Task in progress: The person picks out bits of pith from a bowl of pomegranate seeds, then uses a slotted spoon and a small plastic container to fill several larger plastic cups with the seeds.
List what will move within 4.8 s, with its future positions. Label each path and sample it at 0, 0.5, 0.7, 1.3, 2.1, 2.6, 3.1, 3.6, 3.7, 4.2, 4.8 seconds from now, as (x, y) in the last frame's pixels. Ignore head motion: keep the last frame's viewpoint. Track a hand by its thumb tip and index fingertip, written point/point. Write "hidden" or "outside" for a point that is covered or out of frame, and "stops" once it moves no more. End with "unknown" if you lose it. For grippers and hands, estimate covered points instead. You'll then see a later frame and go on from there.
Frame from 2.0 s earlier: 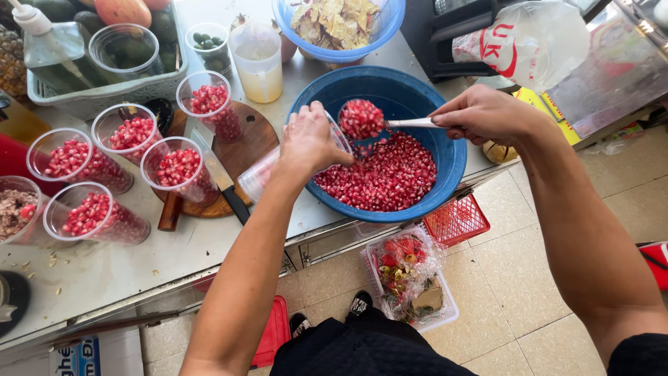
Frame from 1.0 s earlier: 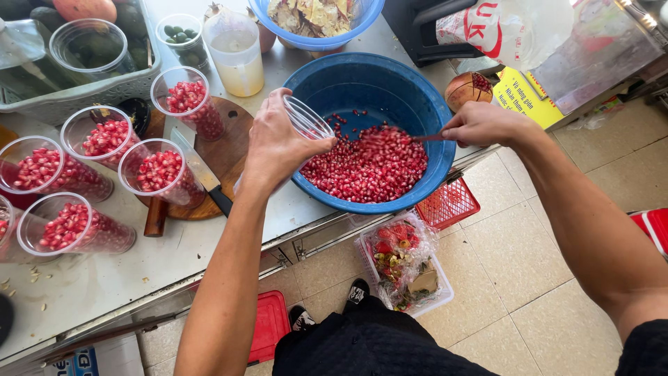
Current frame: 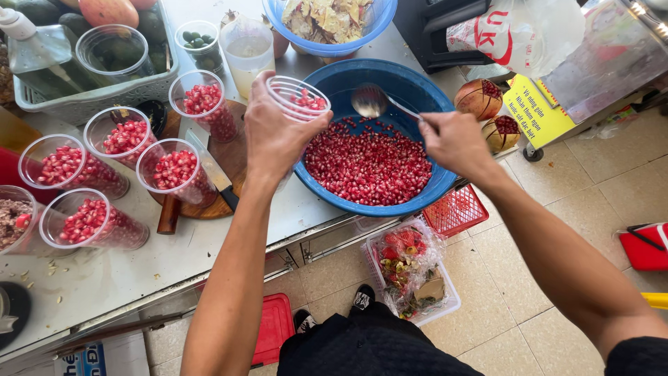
metal slotted spoon: (390, 103) (367, 149) (371, 155) (351, 90) (391, 150) (429, 88) (412, 68) (406, 129) (404, 141) (412, 154) (412, 154)
stack of clear plastic cups: (292, 117) (285, 127) (297, 132) (305, 106) (287, 106) (346, 113) (368, 103) (355, 104) (357, 104) (359, 120) (370, 127)
left hand: (330, 117)/(269, 72) (320, 130)/(266, 82) (327, 144)/(282, 90) (340, 117)/(284, 66) (319, 109)/(254, 52) (377, 121)/(330, 69) (400, 112)/(345, 58) (385, 120)/(337, 62) (384, 128)/(338, 60) (390, 133)/(340, 67) (406, 139)/(355, 72)
right hand: (419, 122)/(417, 114) (397, 148)/(393, 148) (416, 137)/(409, 145) (408, 130)/(399, 107) (427, 155)/(424, 150) (489, 90)/(480, 98) (488, 90)/(472, 90) (439, 136)/(434, 141) (431, 143)/(430, 145) (401, 101)/(395, 88) (383, 121)/(365, 107)

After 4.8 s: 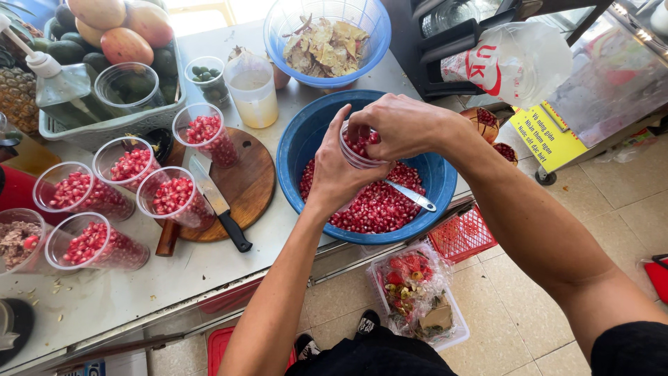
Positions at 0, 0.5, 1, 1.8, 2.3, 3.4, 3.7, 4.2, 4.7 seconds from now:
stack of clear plastic cups: (358, 155) (338, 143) (356, 129) (323, 145) (281, 153) (273, 160) (269, 164) (256, 184) (161, 352)
clear cup of pomegranate seeds: hidden hidden (354, 119) (410, 49) (378, 131) (380, 132) (379, 126) (362, 124) (222, 215)
left hand: (392, 166)/(344, 104) (364, 142)/(307, 95) (386, 137)/(331, 85) (354, 135)/(294, 95) (304, 145)/(245, 102) (293, 153)/(238, 108) (289, 156)/(235, 110) (276, 182)/(219, 128) (174, 355)/(125, 286)
right hand: (371, 149)/(355, 136) (401, 110)/(390, 107) (352, 148)/(353, 68) (408, 57)/outside (376, 149)/(369, 98) (383, 150)/(373, 101) (380, 147)/(374, 96) (359, 144)/(360, 71) (195, 271)/(145, 189)

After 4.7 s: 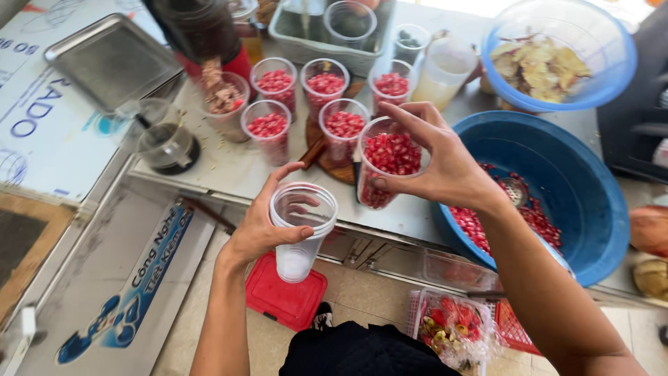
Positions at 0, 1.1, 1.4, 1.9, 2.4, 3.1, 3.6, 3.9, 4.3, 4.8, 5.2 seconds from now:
metal slotted spoon: (517, 194) (517, 194) (517, 210) (563, 202) (537, 212) (570, 177) (591, 167) (534, 173) (527, 212) (597, 166) (613, 190)
stack of clear plastic cups: (301, 228) (293, 197) (402, 187) (453, 176) (451, 185) (462, 162) (492, 138) (478, 144) (474, 157) (494, 152) (505, 150)
clear cup of pomegranate seeds: (388, 160) (222, 152) stops
left hand: (313, 236)/(301, 165) (299, 217)/(290, 142) (423, 207)/(414, 135) (489, 190)/(463, 140) (493, 194)/(461, 147) (516, 189)/(494, 131) (530, 159)/(498, 96) (512, 161)/(480, 103) (508, 182)/(490, 123) (542, 180)/(518, 115) (540, 170)/(515, 103)
right hand: (378, 187)/(381, 103) (343, 86)/(356, 73) (508, 180)/(519, 182) (586, 224)/(589, 228) (557, 229)/(549, 222) (626, 211)/(609, 209) (594, 198)/(593, 191) (537, 202)/(534, 196) (558, 222)/(547, 230) (614, 214)/(606, 198) (621, 220)/(621, 215)

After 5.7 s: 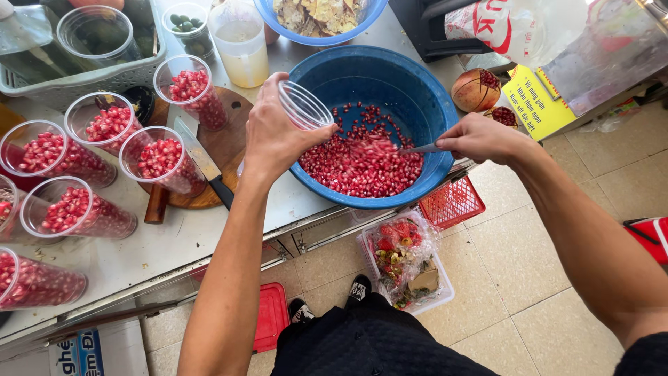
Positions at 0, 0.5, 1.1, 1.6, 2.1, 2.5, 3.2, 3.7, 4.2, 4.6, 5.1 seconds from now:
metal slotted spoon: (405, 151) (390, 103) (404, 100) (373, 158) (414, 104) (411, 61) (385, 145) (403, 152) stops
stack of clear plastic cups: (292, 122) (302, 130) (271, 87) (266, 94) (327, 95) (364, 85) (346, 102) (370, 112) (363, 102) (327, 82) (309, 69)
clear cup of pomegranate seeds: hidden hidden hidden hidden hidden hidden hidden (373, 102) (393, 28) outside (409, 19)
left hand: (334, 131)/(283, 76) (359, 140)/(320, 84) (311, 87)/(238, 38) (306, 97)/(236, 42) (358, 110)/(308, 50) (399, 95)/(345, 40) (383, 110)/(322, 52) (400, 127)/(349, 61) (399, 91)/(346, 44) (366, 87)/(300, 37) (342, 68)/(283, 22)
right hand: (442, 145)/(440, 151) (452, 104)/(444, 110) (425, 114)/(427, 112) (403, 156)/(400, 157) (471, 97)/(464, 105) (461, 102)/(458, 83) (404, 156)/(411, 156) (359, 134)/(383, 38) (401, 12)/outside outside (396, 48)/(405, 47)

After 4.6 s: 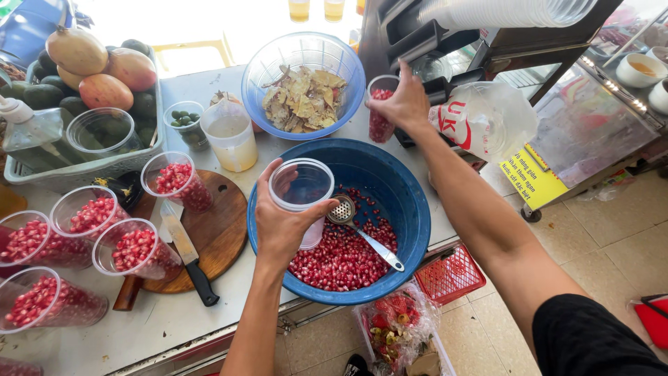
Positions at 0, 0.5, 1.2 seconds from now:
stack of clear plastic cups: (303, 198) (286, 188) (278, 231)
clear cup of pomegranate seeds: (383, 108) (386, 128) (386, 128)
left hand: (337, 204)/(280, 160) (316, 188)/(265, 149) (277, 215)/(268, 176)
right hand: (367, 104)/(404, 58) (373, 156)/(382, 153) (393, 228)/(398, 225)

